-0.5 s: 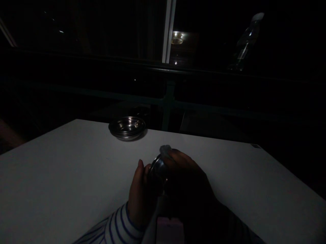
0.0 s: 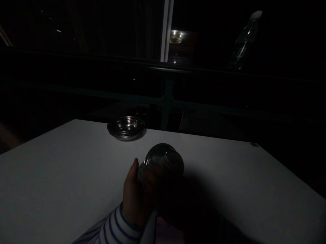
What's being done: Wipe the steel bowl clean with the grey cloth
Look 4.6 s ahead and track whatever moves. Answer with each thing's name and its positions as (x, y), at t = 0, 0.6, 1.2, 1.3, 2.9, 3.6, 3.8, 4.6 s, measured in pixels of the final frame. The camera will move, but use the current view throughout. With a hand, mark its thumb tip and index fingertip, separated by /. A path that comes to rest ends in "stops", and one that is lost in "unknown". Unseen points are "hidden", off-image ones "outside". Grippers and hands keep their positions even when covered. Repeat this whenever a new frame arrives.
small steel bowl: (164, 163) (160, 160) (164, 168) (158, 173) hidden (153, 158) (157, 161) (158, 167)
grey cloth: (153, 166) (145, 176) (153, 159) (159, 155) (166, 148) (155, 166) (153, 169) (153, 164)
left hand: (146, 160)/(157, 159) (145, 158)/(152, 154) (147, 159)/(157, 162) (147, 159)/(158, 163) unknown
right hand: (150, 194)/(141, 177) (152, 192)/(142, 179) (156, 187)/(150, 165) (158, 182)/(153, 164) (162, 174)/(158, 154) (152, 194)/(143, 180) (152, 194)/(142, 180) (150, 195)/(143, 175)

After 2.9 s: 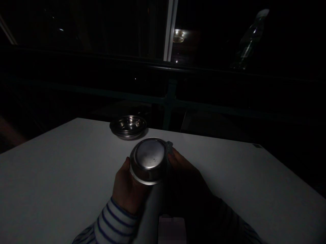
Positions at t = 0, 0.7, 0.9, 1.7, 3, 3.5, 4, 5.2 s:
small steel bowl: hidden (156, 158) (160, 160) (161, 167) (161, 170) (157, 167) (160, 168) (170, 163)
grey cloth: (169, 147) (158, 165) (156, 168) (156, 163) (161, 153) (164, 154) (166, 155) (158, 159)
right hand: (165, 174)/(161, 154) (155, 193)/(146, 179) (155, 193)/(146, 179) (154, 194)/(147, 174) (159, 184)/(156, 163) (162, 181)/(156, 164) (163, 180)/(159, 161) (157, 186)/(151, 167)

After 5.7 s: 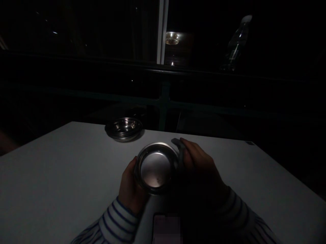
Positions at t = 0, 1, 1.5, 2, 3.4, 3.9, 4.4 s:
small steel bowl: (157, 168) (155, 165) (162, 166) (186, 172) (188, 178) stops
grey cloth: (179, 149) (187, 150) (213, 165) (216, 165) (194, 148) (193, 153) (196, 158)
left hand: (144, 158)/(151, 155) (139, 154)/(147, 153) (151, 155)/(154, 171) (191, 179)/(190, 184) (186, 132)/(180, 140) (194, 134)/(190, 136) (194, 132)/(189, 141)
right hand: (182, 157)/(176, 142) (192, 150)/(185, 137) (221, 161)/(215, 150) (224, 161)/(217, 151) (202, 155)/(199, 137) (206, 142)/(198, 142) (206, 145)/(196, 142)

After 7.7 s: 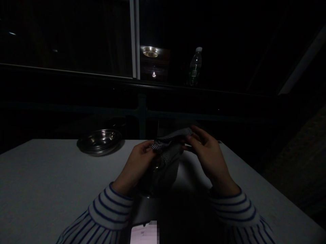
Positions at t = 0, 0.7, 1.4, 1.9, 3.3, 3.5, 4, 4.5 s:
grey cloth: (168, 159) (158, 167) (158, 172) (163, 168) (167, 155) (170, 157) (189, 170) (183, 170)
left hand: (162, 150)/(163, 148) (156, 142)/(155, 143) (165, 149)/(163, 143) (154, 144)/(153, 139) (138, 137)/(138, 143) (139, 141)/(140, 142) (165, 168)/(167, 154) (163, 157)/(165, 164)
right hand: (187, 134)/(190, 126) (176, 147)/(175, 139) (166, 157)/(161, 154) (181, 150)/(174, 149) (200, 137)/(199, 146) (201, 134)/(199, 144) (193, 136)/(191, 146) (196, 136)/(193, 142)

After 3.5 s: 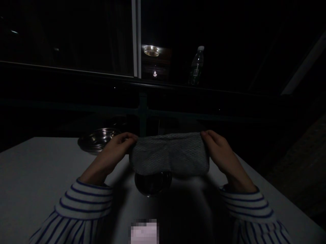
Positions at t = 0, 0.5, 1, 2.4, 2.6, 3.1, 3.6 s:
grey cloth: (170, 155) (189, 169) (184, 169) (164, 168) (170, 168) (166, 153) (183, 146)
left hand: (139, 139)/(140, 140) (165, 167)/(167, 153) (163, 155)/(165, 162) (161, 144)/(160, 147) (164, 152)/(164, 148) (155, 136)/(157, 137) (147, 147)/(144, 155)
right hand: (202, 132)/(200, 142) (193, 134)/(192, 144) (197, 134)/(194, 141) (173, 159)/(169, 156) (175, 154)/(174, 156) (184, 145)/(179, 133) (193, 138)/(190, 133)

